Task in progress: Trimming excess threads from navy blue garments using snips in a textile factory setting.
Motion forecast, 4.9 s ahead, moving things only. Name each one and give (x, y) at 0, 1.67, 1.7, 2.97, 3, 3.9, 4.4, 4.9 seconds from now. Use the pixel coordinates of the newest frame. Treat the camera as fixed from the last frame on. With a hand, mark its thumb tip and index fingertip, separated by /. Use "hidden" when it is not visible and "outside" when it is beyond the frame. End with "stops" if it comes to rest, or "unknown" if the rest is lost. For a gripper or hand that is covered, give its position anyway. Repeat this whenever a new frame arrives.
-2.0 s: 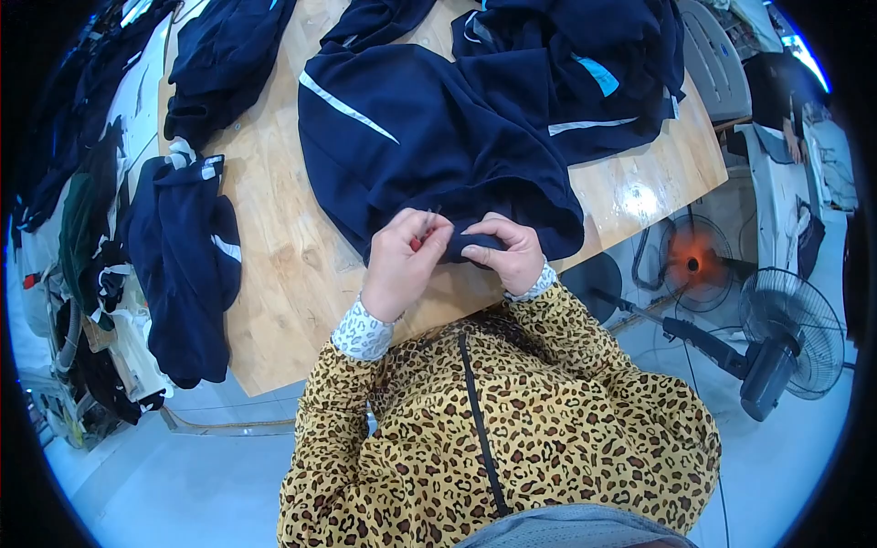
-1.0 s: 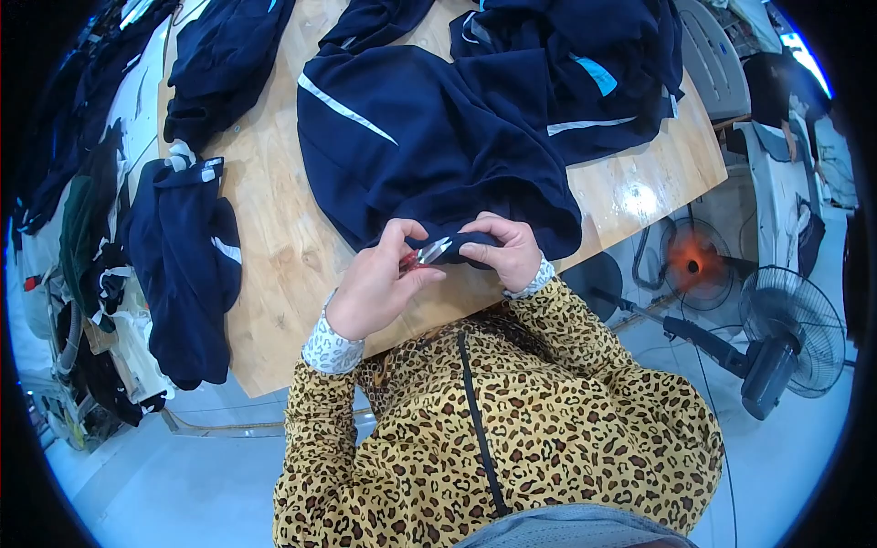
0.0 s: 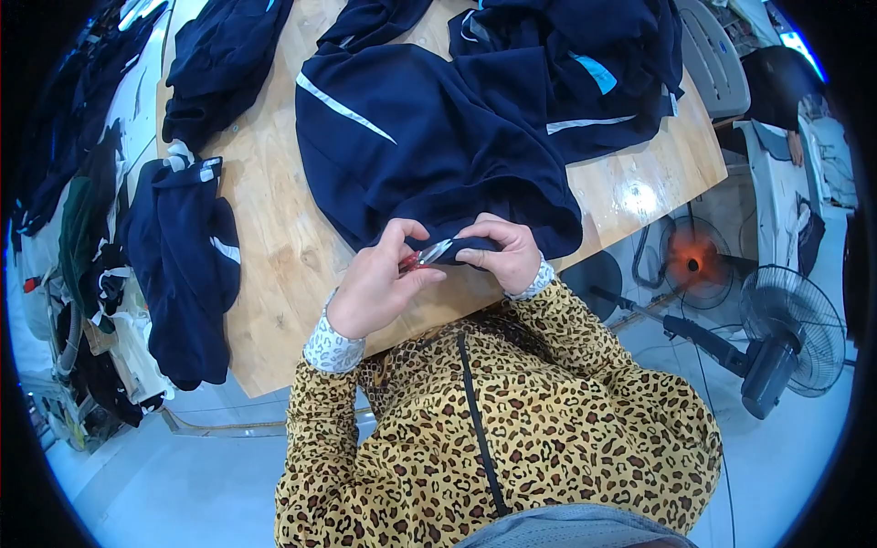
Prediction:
navy shorts with white stripe: (434, 153) (437, 166) (440, 167) (447, 173) (447, 173) (438, 168) (428, 171) (429, 172)
red-handled thread snips: (425, 256) (398, 275) (402, 278) (290, 216) (290, 216) (314, 205) (317, 216) (294, 217)
left hand: (437, 273)/(418, 237) (421, 282)/(408, 256) (421, 286)/(409, 264) (303, 208)/(319, 201) (303, 208)/(319, 202) (329, 196)/(348, 192) (338, 207)/(341, 209) (314, 207)/(319, 209)
right hand: (460, 257)/(457, 240) (520, 264)/(535, 235) (541, 246)/(563, 224) (613, 200)/(588, 198) (612, 200)/(587, 198) (572, 195)/(551, 189) (482, 214)/(480, 179) (490, 232)/(481, 201)

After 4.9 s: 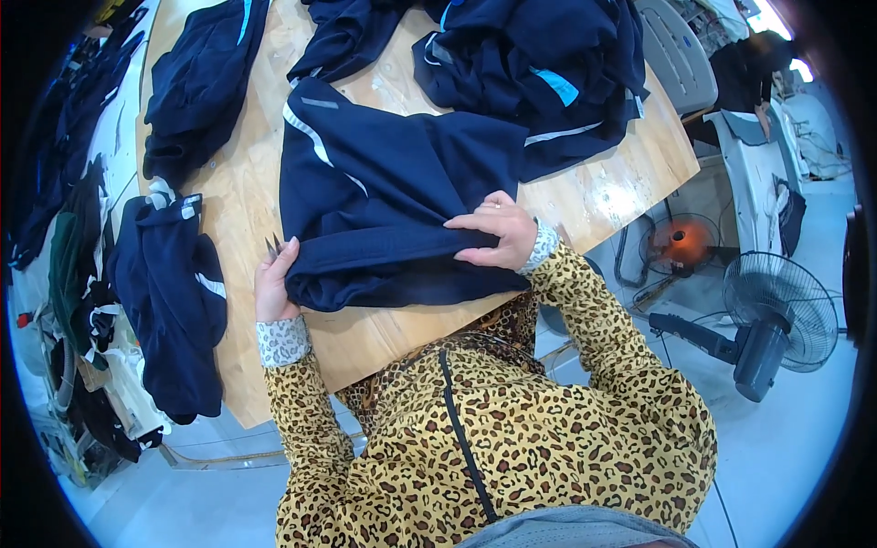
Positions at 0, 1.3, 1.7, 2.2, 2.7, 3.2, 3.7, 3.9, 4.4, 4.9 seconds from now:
red-handled thread snips: (274, 251) hidden hidden (402, 263) (411, 264) (426, 257) (428, 258) (429, 257) (438, 257) (376, 291)
left hand: (292, 240)/(298, 242) (439, 244)/(436, 246) (408, 232)/(412, 237) (434, 262)/(425, 250) (428, 278)/(419, 242) (435, 273)/(424, 244) (438, 273)/(427, 247) (440, 271)/(428, 249) (442, 270)/(430, 252) (398, 300)/(377, 261)
right hand: (464, 253)/(452, 224) (449, 268)/(447, 251) (445, 264)/(444, 247) (450, 250)/(440, 240) (456, 225)/(453, 230) stops

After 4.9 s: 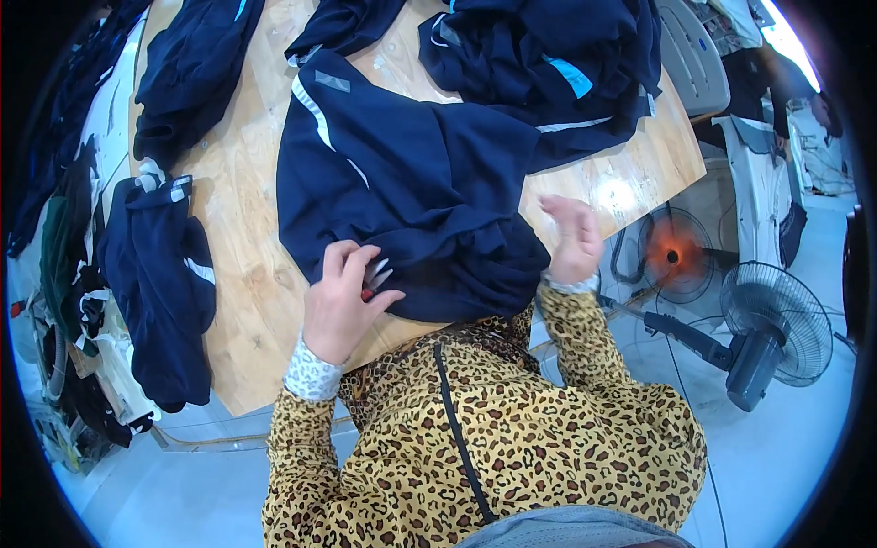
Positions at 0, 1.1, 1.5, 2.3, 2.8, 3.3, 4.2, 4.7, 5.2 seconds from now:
navy shorts with white stripe: (407, 192) (406, 198) (406, 197) (401, 204) stops
red-handled thread snips: (373, 281) (296, 270) (301, 258) (254, 246) (239, 254) (280, 260) (412, 265) (406, 275) (411, 282)
left hand: (395, 290)/(374, 249) (326, 268)/(322, 273) (326, 253)/(322, 261) (269, 229)/(279, 233) (246, 233)/(250, 242) (328, 246)/(315, 228) (449, 287)/(444, 255) (448, 287)/(446, 254) (448, 278)/(449, 258)
right hand: (562, 212)/(548, 214) (551, 234)/(551, 226) (527, 218)/(523, 207) (513, 303)/(507, 286) (527, 295)/(513, 280) (497, 284)/(479, 270) (461, 293)/(461, 243) (464, 279)/(466, 254) (464, 276)/(464, 259)

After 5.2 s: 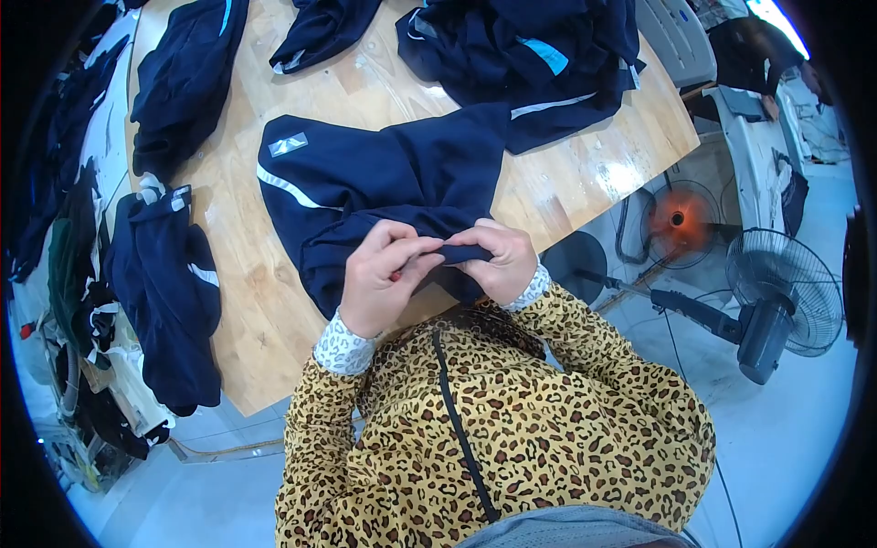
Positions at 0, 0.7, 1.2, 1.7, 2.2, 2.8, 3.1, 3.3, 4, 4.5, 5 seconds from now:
red-handled thread snips: (401, 269) (377, 248) (393, 251) (395, 247) (388, 232) (387, 247) (390, 252) (420, 262) (445, 266) (408, 248) (385, 239)
left hand: (438, 262)/(436, 242) (410, 240)/(409, 232) (434, 266)/(421, 234) (436, 264)/(425, 239) (415, 233)/(421, 236) (425, 253)/(422, 237) (424, 251)/(423, 239) (441, 254)/(439, 244) (440, 252)/(436, 243) (435, 245)/(431, 240) (416, 242)/(404, 205)
right hand: (455, 260)/(453, 242) (449, 263)/(449, 244) (456, 264)/(458, 222) (455, 267)/(454, 233) (458, 285)/(452, 216) (455, 267)/(452, 232) (454, 256)/(454, 240) (453, 261)/(452, 241) unknown

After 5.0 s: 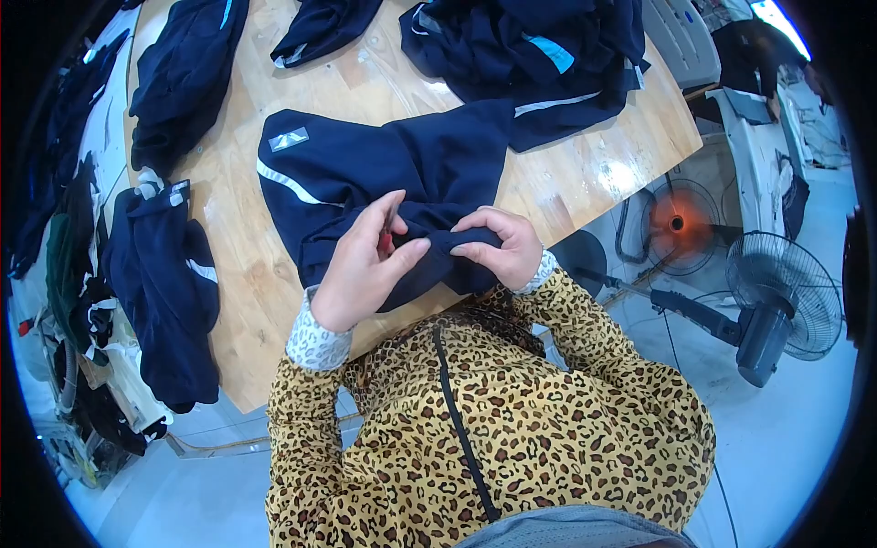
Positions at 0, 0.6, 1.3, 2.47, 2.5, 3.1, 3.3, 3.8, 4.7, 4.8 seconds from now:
red-handled thread snips: (386, 236) (425, 263) (414, 259) (398, 251) (399, 254) (409, 246) (406, 242) (429, 279) (440, 271) (414, 269)
left hand: (417, 239)/(406, 201) (436, 281)/(421, 243) (444, 269)/(433, 228) (431, 267)/(428, 240) (437, 274)/(432, 241) (442, 265)/(435, 246) (446, 267)/(436, 241) (442, 268)/(441, 254) (450, 260)/(450, 250) (444, 253)/(440, 247)
right hand: (458, 251)/(458, 235) (461, 258)/(459, 239) (461, 256)/(459, 231) (465, 272)/(451, 246) (465, 270)/(451, 245) (449, 268)/(441, 241) (454, 259)/(454, 239) (459, 258)/(463, 241) (463, 251)/(471, 241) (464, 250)/(472, 240)

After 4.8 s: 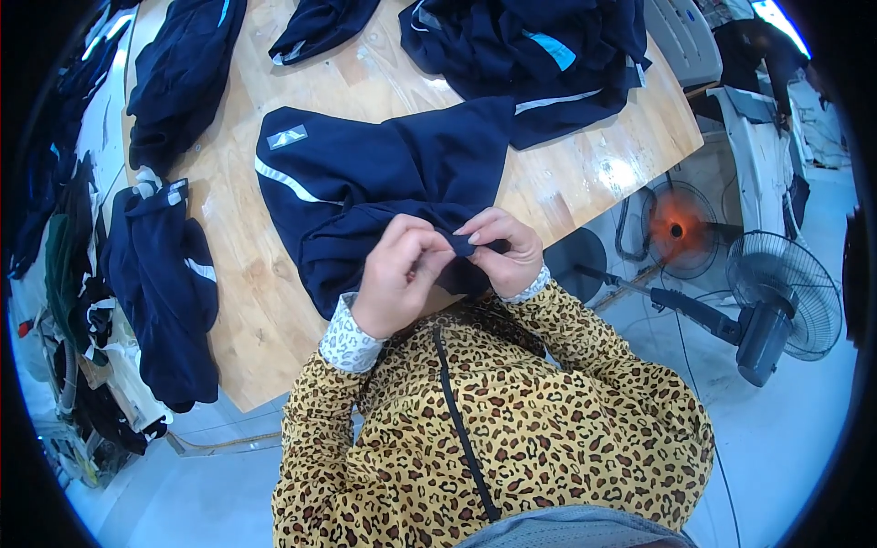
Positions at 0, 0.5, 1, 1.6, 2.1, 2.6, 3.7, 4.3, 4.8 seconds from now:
red-handled thread snips: (415, 269) (418, 263) (410, 253) (413, 251) (430, 267) (423, 255) (434, 259) stops
left hand: (445, 253)/(441, 246) (450, 260)/(446, 236) (451, 261)/(443, 233) (447, 264)/(435, 240) (451, 258)/(449, 244) (449, 247)/(444, 248) (445, 279)/(430, 245) (451, 275)/(440, 252) (442, 277)/(433, 254)
right hand: (465, 249)/(474, 240) (466, 245)/(476, 232) (471, 246)/(477, 246) (455, 267)/(454, 239) (454, 267)/(463, 249) (450, 267)/(464, 250) (458, 268)/(458, 248) stops

